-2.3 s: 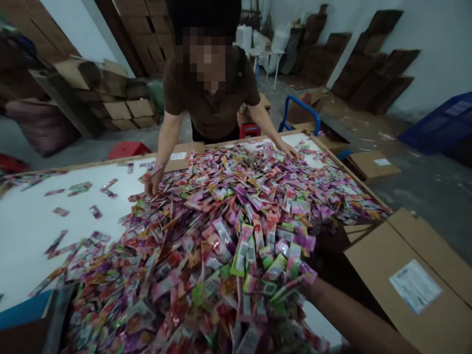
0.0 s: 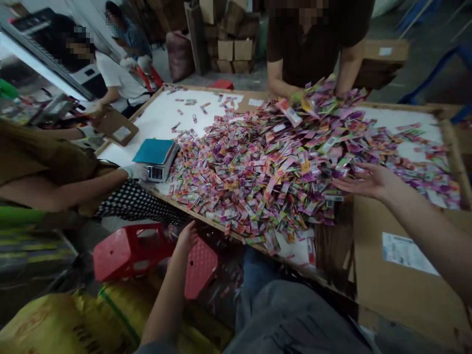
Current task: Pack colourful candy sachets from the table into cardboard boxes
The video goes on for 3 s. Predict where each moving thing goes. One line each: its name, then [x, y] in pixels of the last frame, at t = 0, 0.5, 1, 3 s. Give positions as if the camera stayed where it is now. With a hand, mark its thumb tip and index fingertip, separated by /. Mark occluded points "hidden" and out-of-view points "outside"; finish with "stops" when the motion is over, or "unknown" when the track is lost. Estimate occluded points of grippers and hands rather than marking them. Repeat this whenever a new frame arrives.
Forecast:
cardboard box with white label: [408, 259] [408, 259] [408, 259] outside
left hand: [193, 219]/[196, 221] [266, 236]/[244, 220] [276, 209]/[262, 198] outside/[465, 197]
right hand: [350, 168]/[356, 172] [413, 235]/[400, 223] [349, 215]/[333, 203] unknown

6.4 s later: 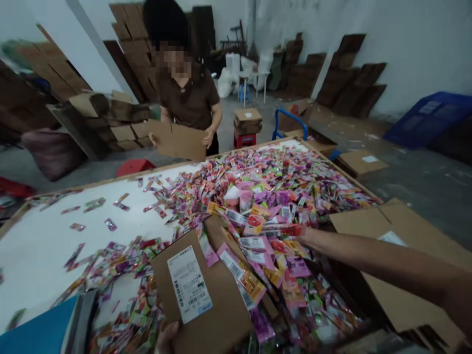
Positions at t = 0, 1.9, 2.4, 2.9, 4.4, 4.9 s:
cardboard box with white label: [404, 267] [404, 267] [385, 255] [362, 251] [429, 264] [413, 264]

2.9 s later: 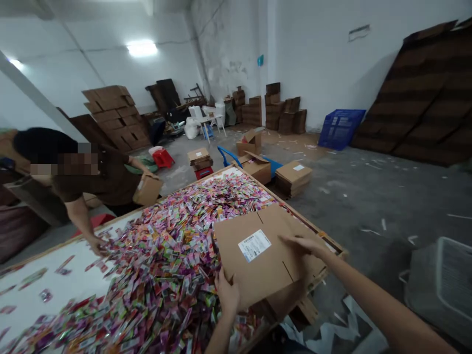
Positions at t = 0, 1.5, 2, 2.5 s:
cardboard box with white label: [260, 254] [278, 251] [266, 254] [265, 257]
left hand: [232, 276]/[224, 267] [264, 235]/[245, 242] [243, 232]/[239, 237] [274, 209]/[264, 217]
right hand: [287, 233]/[287, 236] [273, 227]/[279, 210] [264, 266]/[261, 237] [263, 275]/[267, 261]

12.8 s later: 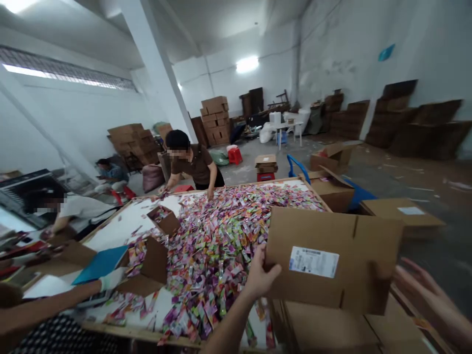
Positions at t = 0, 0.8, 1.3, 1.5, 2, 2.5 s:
cardboard box with white label: [332, 261] [327, 267] [333, 274] [331, 271] [332, 278] [342, 273]
left hand: [285, 269]/[274, 247] [281, 241]/[280, 225] [326, 250]/[316, 252] [333, 249]/[337, 243] [354, 257]/[334, 239] [354, 257]/[325, 242]
right hand: [393, 267]/[395, 262] [375, 262]/[356, 243] [393, 263]/[373, 252] [351, 271]/[387, 250] [338, 283]/[352, 260] [311, 276]/[318, 262]

